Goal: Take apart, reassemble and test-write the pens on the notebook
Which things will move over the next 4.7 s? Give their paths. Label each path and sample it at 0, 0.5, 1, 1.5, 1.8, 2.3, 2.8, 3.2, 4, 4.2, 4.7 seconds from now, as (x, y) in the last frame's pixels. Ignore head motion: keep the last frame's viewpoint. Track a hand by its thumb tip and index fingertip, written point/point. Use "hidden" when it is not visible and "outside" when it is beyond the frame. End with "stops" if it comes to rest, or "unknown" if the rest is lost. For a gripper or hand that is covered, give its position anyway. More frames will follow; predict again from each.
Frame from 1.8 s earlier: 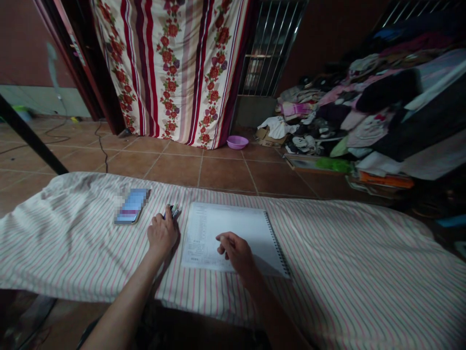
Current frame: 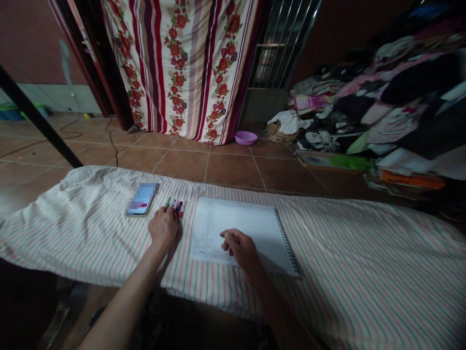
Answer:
pink pen: (179, 208) (179, 208) (179, 208) (179, 208) (179, 209) (191, 218) (213, 216) (222, 213) (231, 222) (235, 228) (230, 231)
left hand: (174, 213)/(173, 213) (177, 212)/(173, 213) (181, 219)/(179, 218) (179, 220)/(178, 214) (176, 220)/(174, 214) (192, 219)/(194, 214) (207, 218)/(206, 213) (214, 219)/(211, 214) (222, 225)/(221, 220) (223, 228)/(224, 226) (228, 236)/(225, 233)
right hand: (226, 234)/(221, 238) (224, 231)/(220, 236) (218, 233)/(214, 237) (233, 223)/(221, 223) (231, 224)/(220, 225) (226, 227)/(221, 227) (228, 226)/(224, 227) (233, 225)/(229, 225) (242, 222)/(241, 219) (243, 221)/(242, 219) (239, 223)/(237, 220)

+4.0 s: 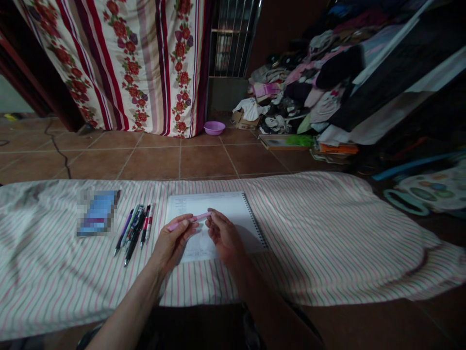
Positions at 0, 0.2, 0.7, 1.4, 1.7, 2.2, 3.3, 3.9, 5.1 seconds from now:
pink pen: (190, 221) (193, 226) (194, 229) (192, 230) (195, 227) (205, 224) (205, 227) (204, 224) (206, 221)
left hand: (190, 222)/(190, 217) (191, 225)/(194, 222) (198, 231)/(197, 228) (196, 231)/(197, 227) (197, 228)/(199, 227) (205, 227)/(206, 226) (204, 228)/(205, 229) (203, 227)/(204, 220) (202, 227)/(203, 220)
right hand: (211, 213)/(210, 210) (212, 213)/(211, 210) (207, 215)/(206, 213) (206, 213)/(207, 215) (209, 214)/(210, 215) (219, 212)/(219, 213) (221, 214)/(219, 214) (220, 212)/(218, 214) (224, 213)/(224, 209)

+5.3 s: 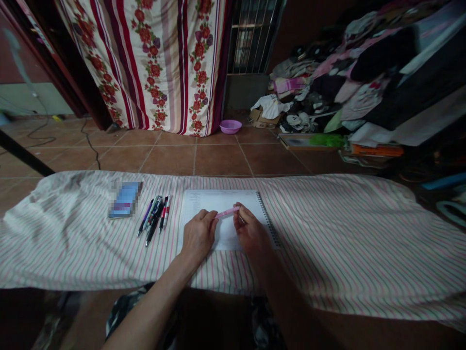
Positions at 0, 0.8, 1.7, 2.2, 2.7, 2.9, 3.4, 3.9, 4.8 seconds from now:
right hand: (238, 208)/(240, 205) (239, 206)/(239, 204) (235, 208)/(234, 203) (236, 208)/(234, 203) (237, 207)/(234, 203) (237, 207)/(236, 204) (231, 209)/(228, 208) (230, 208)/(229, 216) (233, 209)/(228, 211)

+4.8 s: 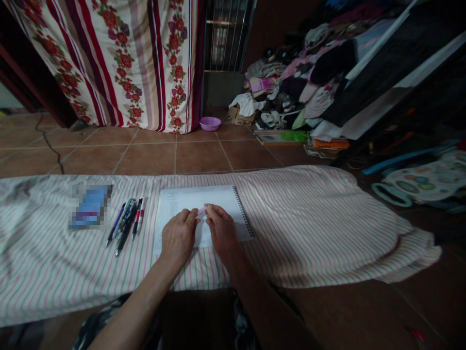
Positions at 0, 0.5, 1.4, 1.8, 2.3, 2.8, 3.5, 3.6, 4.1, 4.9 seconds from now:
right hand: (208, 206)/(204, 208) (215, 200)/(211, 204) (213, 203)/(216, 217) (213, 201)/(218, 218) (212, 204)/(218, 219) (212, 204)/(218, 222) (218, 198)/(210, 213) (216, 199)/(208, 211) (214, 202)/(209, 202) (217, 200)/(214, 200)

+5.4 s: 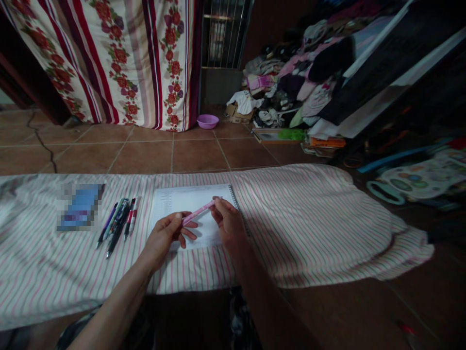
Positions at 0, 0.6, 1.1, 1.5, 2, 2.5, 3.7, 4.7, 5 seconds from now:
left hand: (187, 214)/(194, 216) (189, 221)/(189, 230) (189, 222)/(187, 230) (195, 223)/(195, 219) (189, 221)/(191, 215) (190, 225)/(191, 217) (185, 223)/(187, 231) (182, 224)/(179, 237) (182, 223)/(182, 233)
right hand: (215, 198)/(214, 201) (213, 200)/(211, 198) (213, 200)/(210, 197) (206, 204)/(201, 200) (209, 200)/(214, 219) (211, 202)/(216, 221) (206, 204)/(210, 221) (205, 208)/(208, 222) (205, 211)/(206, 222)

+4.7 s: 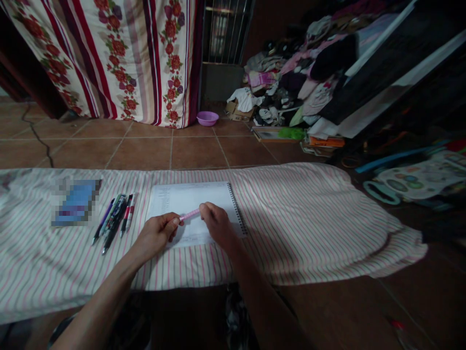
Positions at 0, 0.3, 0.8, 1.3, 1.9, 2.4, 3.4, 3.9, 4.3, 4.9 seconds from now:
left hand: (180, 220)/(176, 234) (180, 220)/(180, 230) (179, 218)/(181, 226) (182, 217)/(183, 225) (184, 217)/(186, 216) (184, 216)/(185, 216) (183, 217)/(184, 221) (180, 217)/(183, 217) (184, 219)/(186, 216) (181, 218)/(185, 219)
right hand: (203, 205)/(206, 219) (203, 208)/(203, 219) (201, 205)/(199, 213) (203, 204)/(198, 206) (205, 202)/(205, 209) (209, 200)/(203, 202) stops

